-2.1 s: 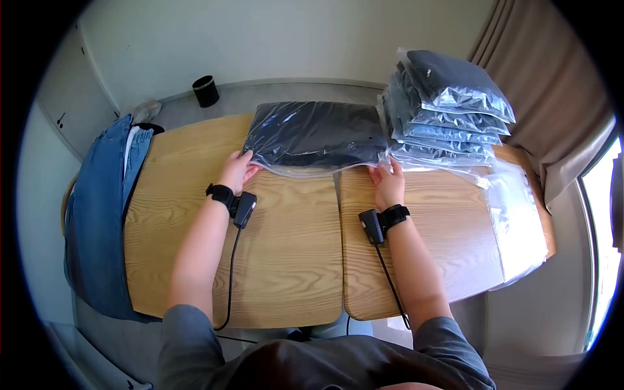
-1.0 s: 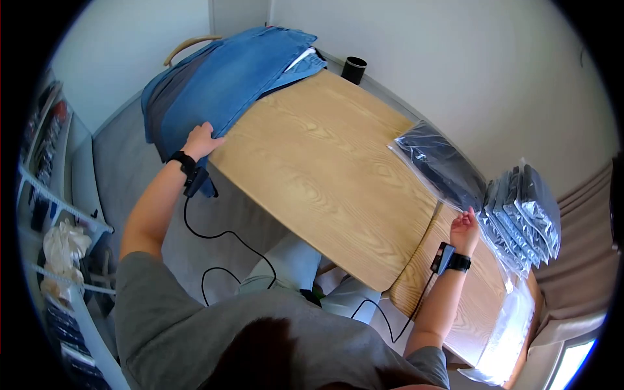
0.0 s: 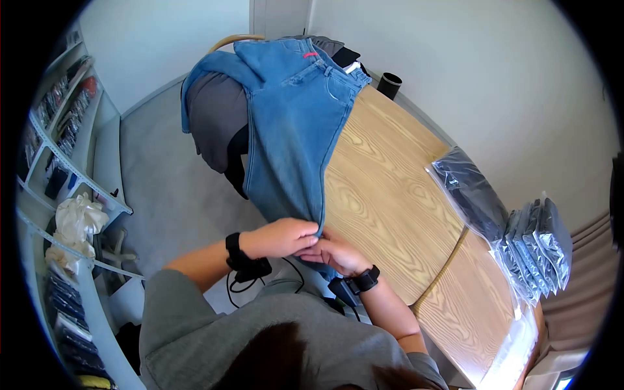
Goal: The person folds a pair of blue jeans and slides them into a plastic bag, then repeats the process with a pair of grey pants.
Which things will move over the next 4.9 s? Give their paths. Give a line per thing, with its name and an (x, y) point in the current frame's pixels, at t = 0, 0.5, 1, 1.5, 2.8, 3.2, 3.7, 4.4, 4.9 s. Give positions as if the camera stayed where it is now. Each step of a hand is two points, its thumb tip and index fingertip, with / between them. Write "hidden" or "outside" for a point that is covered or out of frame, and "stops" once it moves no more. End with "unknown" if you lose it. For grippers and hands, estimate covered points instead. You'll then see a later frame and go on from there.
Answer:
blue jeans with a red back pocket: (288, 132) (286, 120) (290, 121) (286, 150) (278, 176) (220, 189) (187, 173) (243, 139) (251, 143)
left hand: (316, 239)/(306, 236) (251, 216)/(257, 207) (255, 137)/(241, 136) (293, 229)/(289, 227) (236, 114)/(234, 99) (108, 146)/(105, 130) (76, 164)/(77, 151) (215, 147)/(204, 139) (230, 151)/(220, 142)
right hand: (310, 240)/(303, 227) (280, 234)/(274, 222) (312, 194)/(308, 191) (312, 185)/(311, 175) (337, 175)/(371, 155) (300, 132)/(294, 123) (228, 73)/(222, 74) (220, 156)/(226, 138) (237, 153)/(239, 138)

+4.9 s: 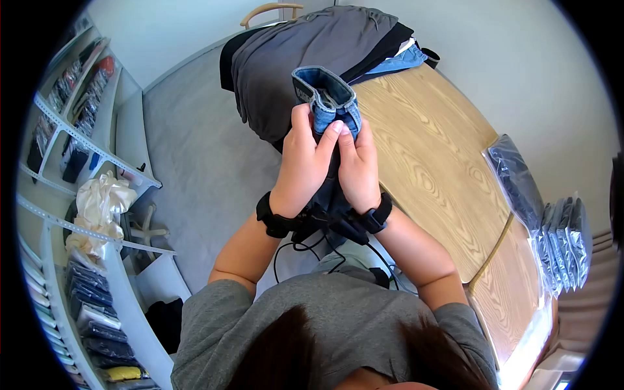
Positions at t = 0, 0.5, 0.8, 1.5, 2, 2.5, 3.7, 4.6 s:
blue jeans with a red back pocket: (329, 112) (324, 149) (319, 174) (305, 149) (212, 170) (253, 160) (223, 192) (253, 148)
left hand: (337, 121)/(321, 109) (317, 158)/(322, 116) (291, 144)/(303, 97) (258, 92)/(249, 61) unknown
right hand: (345, 124)/(344, 107) (329, 142)/(334, 108) (328, 145)/(323, 123) (346, 181)/(350, 161) (335, 206)/(336, 199) (327, 235)/(330, 230) (336, 215)/(332, 209) (316, 227)/(315, 222)

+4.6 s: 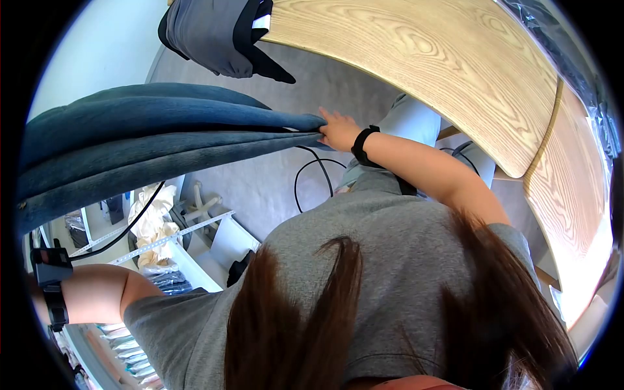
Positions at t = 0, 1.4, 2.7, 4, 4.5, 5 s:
blue jeans with a red back pocket: (161, 132) (358, 169) (527, 143) (553, 155) (543, 152) (524, 129)
right hand: (319, 141)/(319, 135) (597, 250)/(604, 237) (591, 249)/(589, 258) (586, 257)/(582, 253) (580, 251)/(581, 255) (590, 255)/(584, 262)

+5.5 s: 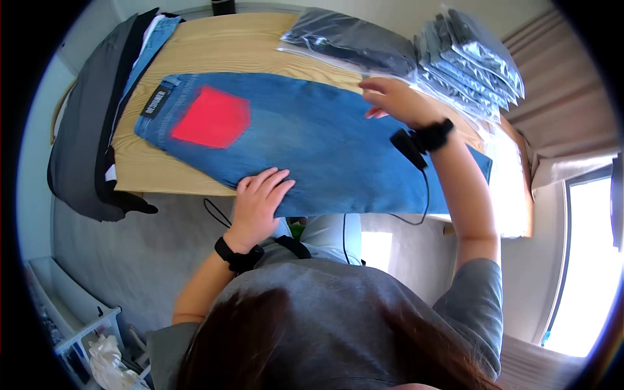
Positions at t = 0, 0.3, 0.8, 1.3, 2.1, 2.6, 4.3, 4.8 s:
blue jeans with a red back pocket: (312, 146) (292, 142) (293, 149) (302, 142) (298, 152) (304, 139) (365, 149) (371, 150)
left hand: (275, 204)/(290, 179) (271, 206)/(286, 181) (279, 225)/(281, 186) (230, 193)/(233, 148) (224, 189)/(233, 175) (243, 153)/(231, 162) (293, 170)/(300, 145) (292, 170)/(299, 145)
right hand: (367, 94)/(361, 85) (331, 90)/(334, 88) (313, 212)/(298, 187) (318, 200)/(310, 181) (376, 206)/(366, 190) (371, 169)/(378, 168) (481, 195)/(481, 201) (486, 197)/(476, 192)

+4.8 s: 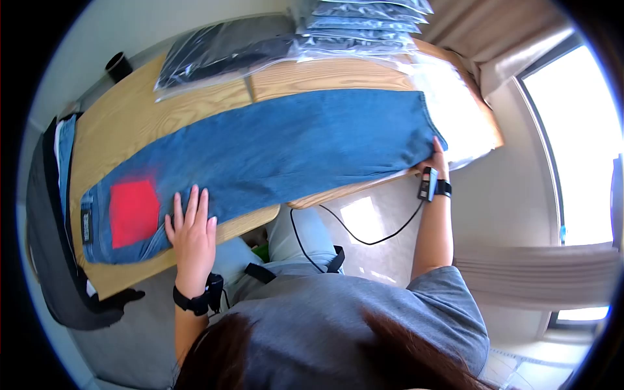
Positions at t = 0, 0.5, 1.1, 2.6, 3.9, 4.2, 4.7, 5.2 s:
blue jeans with a red back pocket: (278, 151) (230, 174) (188, 186) (220, 177) (219, 173) (221, 172) (209, 177) (176, 189)
left hand: (208, 217)/(203, 190) (208, 217)/(200, 191) (208, 220)/(199, 196) (206, 221)/(201, 198) (204, 215)/(199, 193) (203, 215)/(198, 195) (204, 223)/(201, 200) (205, 217)/(186, 193)
right hand: (433, 132)/(421, 131) (394, 77)/(384, 74) (235, 200)/(210, 177) (354, 180)/(343, 150) (344, 182)/(338, 151) (342, 163)/(345, 152) (350, 178)/(343, 156) (231, 189)/(209, 164)

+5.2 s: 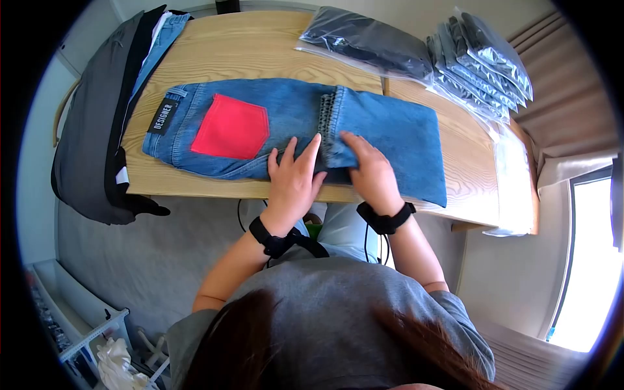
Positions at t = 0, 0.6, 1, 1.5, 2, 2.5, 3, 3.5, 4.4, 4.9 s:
blue jeans with a red back pocket: (307, 132) (305, 130) (295, 135) (296, 136) (405, 133) (399, 151) (401, 146) (396, 140) stops
left hand: (318, 171)/(320, 141) (318, 172)/(317, 150) (198, 167)/(183, 156) (164, 121)/(175, 121) (461, 153)/(458, 125) (344, 193)/(355, 150) (353, 184)/(364, 145) (359, 183)/(373, 142) (359, 145)/(363, 141) (357, 149)/(365, 141)
right hand: (358, 161)/(354, 130) (346, 167)/(329, 134) (349, 172)/(323, 141) (315, 179)/(330, 142) (320, 178)/(331, 156) (382, 225)/(386, 197) (460, 164)/(464, 145) (425, 183)/(435, 150) (418, 152)/(413, 135) (447, 165)/(438, 136)

